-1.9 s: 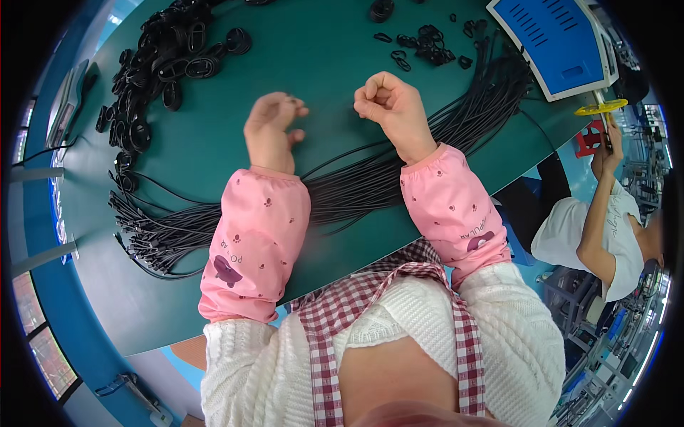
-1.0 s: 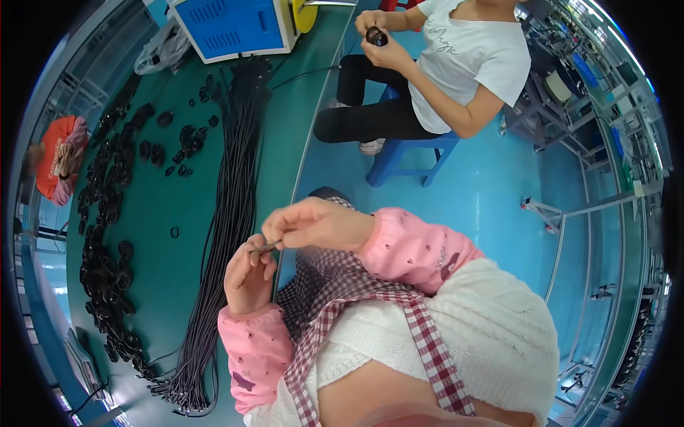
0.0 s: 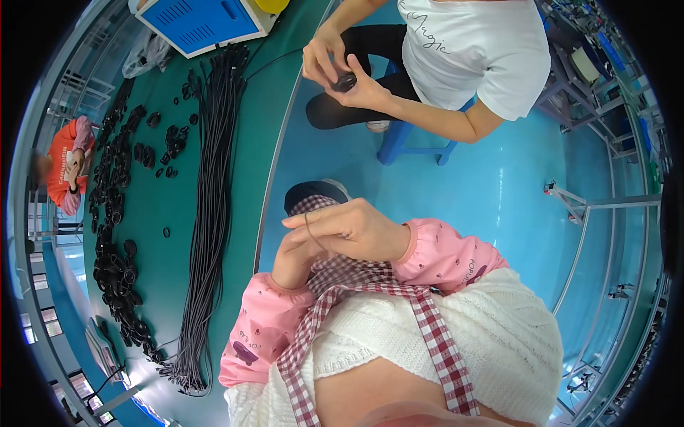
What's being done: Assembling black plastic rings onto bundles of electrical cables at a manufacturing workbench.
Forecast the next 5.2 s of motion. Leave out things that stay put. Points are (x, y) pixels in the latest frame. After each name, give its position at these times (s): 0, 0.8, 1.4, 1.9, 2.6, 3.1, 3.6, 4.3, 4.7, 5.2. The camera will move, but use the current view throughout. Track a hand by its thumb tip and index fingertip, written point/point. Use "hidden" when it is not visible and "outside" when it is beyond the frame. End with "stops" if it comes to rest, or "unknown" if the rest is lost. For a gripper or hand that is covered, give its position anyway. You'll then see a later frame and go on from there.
black elastic ring: (310, 230) (365, 179) (358, 185) (361, 168) (362, 172) (359, 175) (355, 177) (349, 171) (371, 153) (378, 161)
left hand: (316, 241)/(328, 233) (307, 213)/(313, 223) (309, 208)/(316, 218) (305, 210)/(312, 220) (305, 214)/(312, 224) (304, 219)/(310, 228) (303, 220)/(310, 229) (304, 218)/(312, 226) (306, 216)/(313, 225) (316, 204)/(322, 208)
right hand: (321, 239)/(302, 238) (363, 188)/(350, 180) (359, 187)/(343, 187) (363, 179)/(346, 154) (361, 176)/(346, 167) (359, 178)/(343, 170) (355, 180)/(341, 173) (352, 181)/(336, 161) (369, 158)/(353, 138) (378, 166)/(365, 166)

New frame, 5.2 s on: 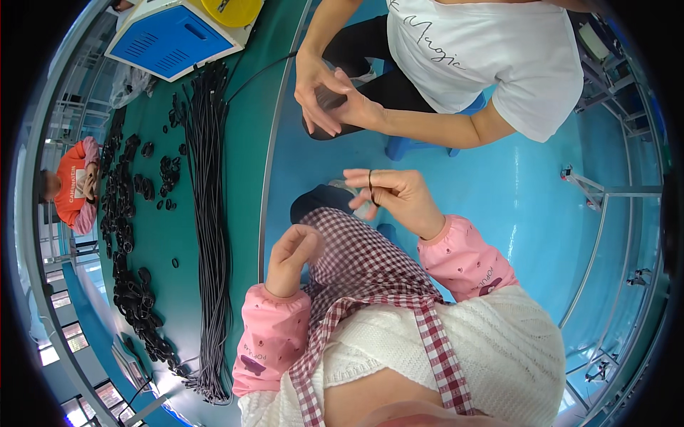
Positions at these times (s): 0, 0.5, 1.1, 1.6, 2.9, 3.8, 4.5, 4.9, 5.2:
black elastic ring: (371, 187) (361, 181) (344, 155) (329, 174) (257, 251) (223, 305) (232, 346) hidden hidden
coiled black cable: (330, 98) (330, 98) (290, 209) hidden (219, 314) (212, 359) (204, 377) (198, 387) (199, 385)
left hand: (310, 236)/(318, 239) (304, 240)/(311, 240) (326, 185)/(324, 192) (331, 200)/(329, 204) (276, 282)/(261, 269) (250, 325)/(241, 311) (234, 345)/(234, 328) (217, 362)/(226, 331) (219, 358)/(229, 328)
right hand: (371, 192)/(357, 193) (361, 197)/(338, 187) (354, 177)/(325, 161) (337, 199)/(309, 178) (243, 282)/(248, 262) (238, 312)/(220, 313) (233, 344)/(227, 333) (238, 331)/(230, 325) (232, 320)/(224, 319)

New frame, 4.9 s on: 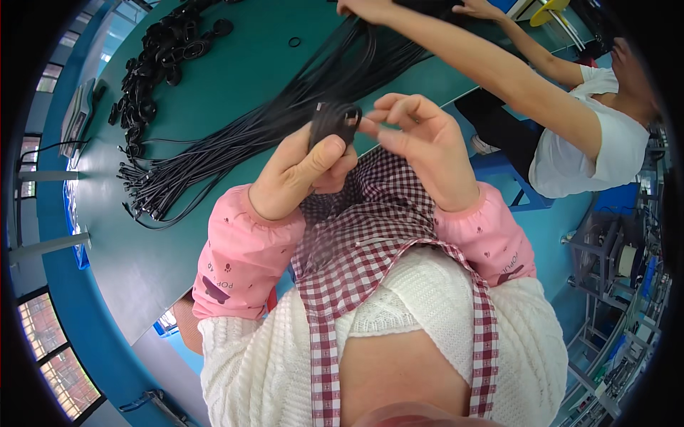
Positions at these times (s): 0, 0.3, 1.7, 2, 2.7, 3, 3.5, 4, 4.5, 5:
black elastic ring: hidden hidden hidden (358, 138) (323, 128) (308, 125) (284, 120) (265, 104) (248, 91) (233, 79)
coiled black cable: (333, 127) (333, 127) (362, 125) (344, 116) (352, 131) (347, 128) (276, 117) (276, 93) (185, 56) (211, 75)
left hand: (336, 139)/(363, 127) (340, 139)/(359, 129) (363, 144)/(382, 114) (360, 140)/(358, 107) (380, 167)/(365, 119) (366, 157)/(340, 105) (249, 107)/(317, 103) (278, 106)/(282, 80) (194, 69)/(183, 54) (240, 96)/(224, 62)
right hand: (386, 141)/(389, 127) (402, 126)/(402, 116) (375, 141)/(378, 129) (374, 169)/(375, 158) (397, 141)/(385, 127) (389, 118)/(374, 103) (356, 111)/(342, 94) (341, 88)/(327, 67) (403, 110)/(395, 95) (243, 81)/(232, 57)

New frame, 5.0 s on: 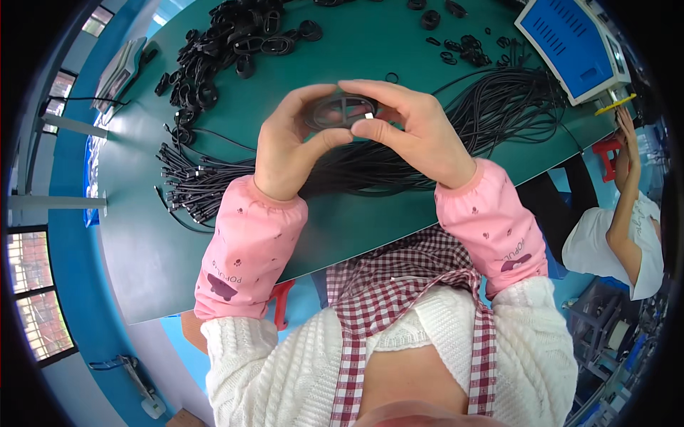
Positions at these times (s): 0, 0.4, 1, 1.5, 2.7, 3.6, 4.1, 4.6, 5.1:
black elastic ring: (344, 112) (350, 133) (365, 137) hidden hidden hidden hidden hidden hidden
coiled black cable: (342, 112) (354, 133) (366, 137) (258, 79) (253, 87) stops
black elastic ring: (391, 78) (391, 78) (391, 78) (391, 78) (464, 214) (548, 207) (536, 206) (548, 216) (485, 206)
coiled black cable: hidden hidden hidden (624, 174) (624, 174) (586, 229) (596, 226) (604, 224) (545, 248)
left hand: (347, 134)/(331, 84) (330, 131)/(337, 105) (345, 134)/(350, 117) (242, 76)/(245, 71) (468, 218)/(463, 216) (557, 196)/(514, 193) (527, 232)/(515, 222) (521, 227)/(508, 220) (475, 243)/(478, 205)
right hand: (360, 123)/(350, 87) (362, 151)/(353, 108) (384, 129)/(376, 114) (473, 140)/(465, 128) (481, 220)/(476, 219) (550, 229)/(557, 213) (539, 230)/(550, 212) (553, 226)/(562, 210) (495, 237)/(513, 212)

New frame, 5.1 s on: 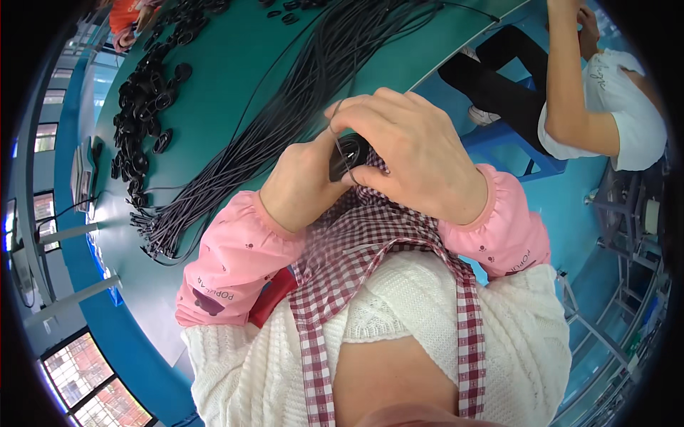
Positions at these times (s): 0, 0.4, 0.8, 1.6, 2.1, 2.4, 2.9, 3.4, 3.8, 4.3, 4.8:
black elastic ring: (338, 139) (317, 195) (306, 165) (315, 154) (308, 157) (304, 159) (297, 163) (303, 160) (317, 175) stops
coiled black cable: (348, 155) (277, 218) (284, 183) (284, 177) (283, 162) (276, 161) (262, 180) (281, 174) (278, 192) (278, 184) (287, 181)
left hand: (363, 179)/(348, 139) (359, 221)/(349, 189) (344, 193)/(327, 161) (336, 170)/(320, 128) (309, 157)/(323, 132) (303, 153)/(316, 122) (274, 151)/(312, 121) (292, 157)/(316, 123) (299, 171)/(311, 144) (309, 174)/(308, 150) (285, 168)/(301, 158)
right hand: (360, 166)/(348, 129) (327, 218)/(315, 164) (356, 158)/(347, 148) (330, 162)/(317, 128) (338, 147)/(330, 119) (331, 154)/(334, 142) (325, 177)/(327, 175) (330, 149)/(315, 119) (336, 155)/(322, 129) (332, 149)/(324, 129) (326, 148)/(321, 131)

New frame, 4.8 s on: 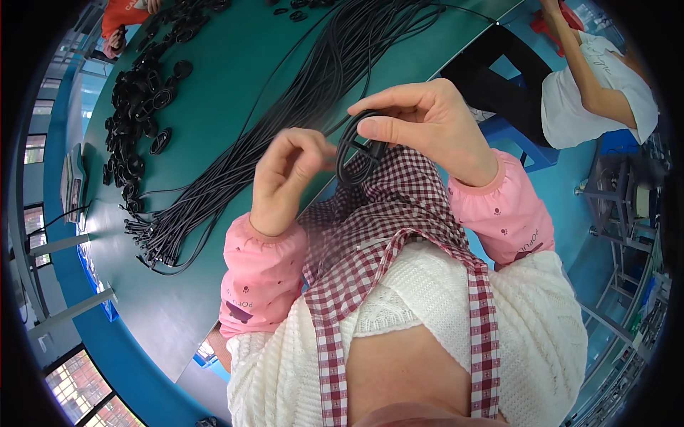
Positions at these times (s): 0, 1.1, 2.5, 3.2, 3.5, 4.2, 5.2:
black elastic ring: (363, 151) (353, 138) (211, 142) (233, 147) (244, 149) hidden hidden
coiled black cable: (361, 147) (353, 125) (211, 141) (246, 150) (244, 148) (147, 109) hidden
left hand: (317, 153)/(330, 144) (326, 106)/(360, 97) (231, 158)/(191, 122) (254, 167)/(237, 129) (253, 164)/(234, 126) (156, 127)/(149, 108) (167, 99)/(162, 88)
right hand: (364, 131)/(356, 115) (376, 145)/(381, 135) (228, 119)/(221, 115) (257, 136)/(251, 119) (262, 110)/(253, 114) (306, 77)/(303, 68) (282, 91)/(272, 77)

